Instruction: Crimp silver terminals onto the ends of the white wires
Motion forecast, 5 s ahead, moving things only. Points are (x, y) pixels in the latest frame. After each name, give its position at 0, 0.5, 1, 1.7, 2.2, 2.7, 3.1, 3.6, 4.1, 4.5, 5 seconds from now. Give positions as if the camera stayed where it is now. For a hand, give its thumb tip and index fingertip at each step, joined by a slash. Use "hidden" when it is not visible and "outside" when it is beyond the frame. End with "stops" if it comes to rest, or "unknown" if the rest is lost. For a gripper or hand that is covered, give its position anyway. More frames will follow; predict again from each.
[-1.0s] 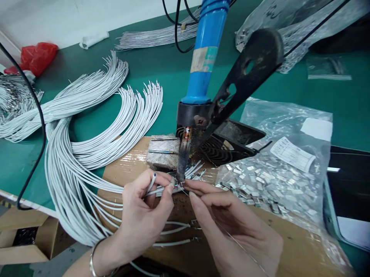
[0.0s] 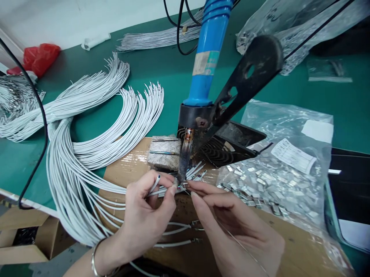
thin solder wire: (232, 236) (234, 239) (238, 246) (254, 264) (263, 274) (255, 270) (270, 260) (263, 272) outside (225, 276) (242, 275)
white wire with silver terminal: (160, 191) (160, 191) (159, 192) (156, 223) (153, 233) (154, 236) (158, 242) (162, 240) (160, 251) (160, 251) hidden
white wire: (156, 184) (154, 184) (154, 185) (150, 211) (149, 220) (152, 224) (157, 234) (168, 236) (163, 220) (165, 218) (160, 234)
silver terminal: hidden hidden hidden hidden (208, 207) (204, 208) (217, 216) (216, 231) (202, 229) (182, 229) (196, 229)
left hand: (173, 184)/(174, 193) (173, 185)/(175, 194) (171, 185)/(174, 194) (173, 214)/(167, 223) (170, 223)/(162, 231) (172, 227)/(164, 235) (175, 237)/(172, 247) (183, 239)/(183, 246) (175, 223)/(171, 219) (172, 218)/(170, 223) (182, 229)/(178, 231)
right hand: (194, 195)/(197, 211) (191, 198)/(194, 208) (191, 196)/(193, 209) (259, 223)/(224, 210) (215, 208)/(214, 200) (206, 210)/(206, 210) (219, 218)/(228, 215) (218, 228)/(212, 226) (204, 231)/(201, 229) (183, 226)/(176, 225) (197, 222)/(192, 218)

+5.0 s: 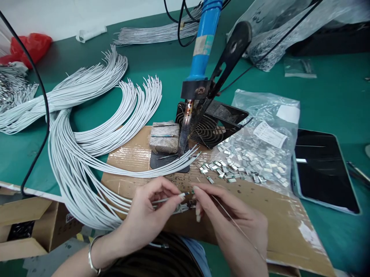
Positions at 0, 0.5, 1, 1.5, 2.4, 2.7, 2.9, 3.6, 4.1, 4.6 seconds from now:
thin solder wire: (230, 218) (227, 223) (225, 223) (249, 223) (219, 224) (220, 223) (220, 224) (227, 228) (227, 228) (209, 219)
white wire: (163, 201) (175, 194) (164, 204) (166, 209) (163, 198) (164, 198) (164, 200) (162, 205) stops
silver terminal: (194, 192) (191, 200) (186, 199) (212, 199) (182, 196) (183, 198) (184, 199) (185, 207) (186, 203) (180, 197)
left hand: (183, 195)/(179, 197) (183, 188)/(178, 201) (183, 196)/(178, 204) (185, 205)/(185, 215) (185, 192)/(171, 201) (186, 196)/(170, 201) (187, 199)/(170, 202) (183, 202)/(175, 212) (179, 198)/(175, 208) (177, 190)/(177, 201)
right hand: (195, 187)/(190, 185) (192, 196)/(186, 192) (187, 196)/(182, 191) (214, 193)/(207, 191) (183, 197)/(178, 191) (185, 198)/(180, 192) (185, 198)/(180, 195) (185, 205)/(184, 214) (187, 199)/(185, 208) (181, 195)/(173, 195)

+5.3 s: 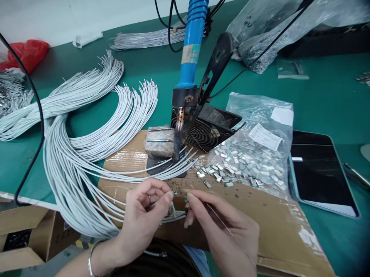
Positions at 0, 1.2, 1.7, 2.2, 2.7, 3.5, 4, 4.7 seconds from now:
thin solder wire: (223, 223) (224, 214) (209, 194) (211, 204) (214, 200) (215, 194) stops
white wire: (156, 202) (159, 200) (161, 196) (158, 183) (156, 174) stops
silver terminal: (186, 198) (183, 193) (186, 191) (179, 177) (176, 167) (178, 164) stops
left hand: (176, 190)/(171, 197) (180, 193)/(178, 200) (181, 191)/(176, 197) (175, 177)/(170, 183) (173, 169)/(168, 173) (174, 167)/(169, 170) stops
right hand: (187, 195)/(182, 195) (185, 191)/(182, 187) (215, 188)/(196, 175) (198, 188)/(198, 200) (190, 176)/(192, 189) (193, 170)/(195, 185) (193, 168)/(196, 184) (189, 170)/(193, 182)

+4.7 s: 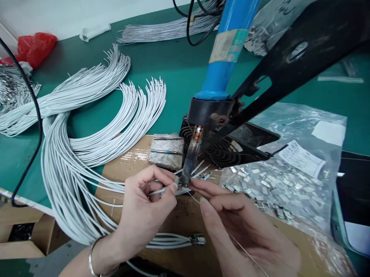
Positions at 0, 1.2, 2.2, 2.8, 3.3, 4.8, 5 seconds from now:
right hand: (200, 197)/(204, 215) (201, 197)/(205, 217) (200, 197)/(202, 213) (200, 197)/(202, 212) (200, 198)/(202, 214) (197, 196)/(199, 212) (197, 198)/(198, 210)

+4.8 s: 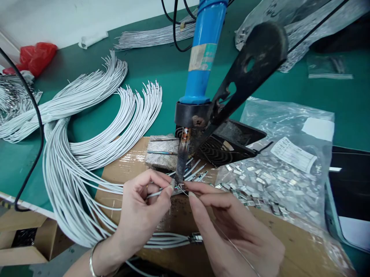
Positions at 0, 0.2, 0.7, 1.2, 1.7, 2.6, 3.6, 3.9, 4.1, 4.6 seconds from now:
thin solder wire: (230, 240) (229, 240) (231, 245) (233, 248) (257, 239) outside outside hidden hidden hidden
white wire: (154, 195) (154, 195) (154, 195) (154, 195) (157, 216) (154, 260) hidden hidden hidden hidden
silver terminal: (180, 187) (180, 187) (180, 187) (180, 187) (186, 212) (189, 261) hidden hidden hidden hidden
bunch of white wires with terminals: (173, 240) (173, 240) (173, 240) (173, 240) (173, 240) (176, 255) (134, 276) (134, 276) (134, 276) hidden
white wire: hidden hidden hidden hidden hidden hidden hidden (148, 196) (146, 202) (149, 276)
left hand: (174, 186)/(170, 193) (175, 187)/(171, 193) (173, 185)/(170, 193) (175, 188)/(171, 195) (177, 209)/(174, 217) (164, 252)/(166, 250) (109, 216)/(113, 206) (130, 197)/(131, 189) (124, 201)/(128, 201) (130, 271)/(133, 273)
right hand: (191, 194)/(193, 209) (191, 196)/(192, 208) (188, 195)/(189, 202) (191, 196)/(191, 208) (266, 221)/(219, 213) (194, 249)/(196, 272) (216, 225)/(213, 226) (281, 254)/(246, 246) (286, 254)/(250, 240) (340, 275)/(277, 234)

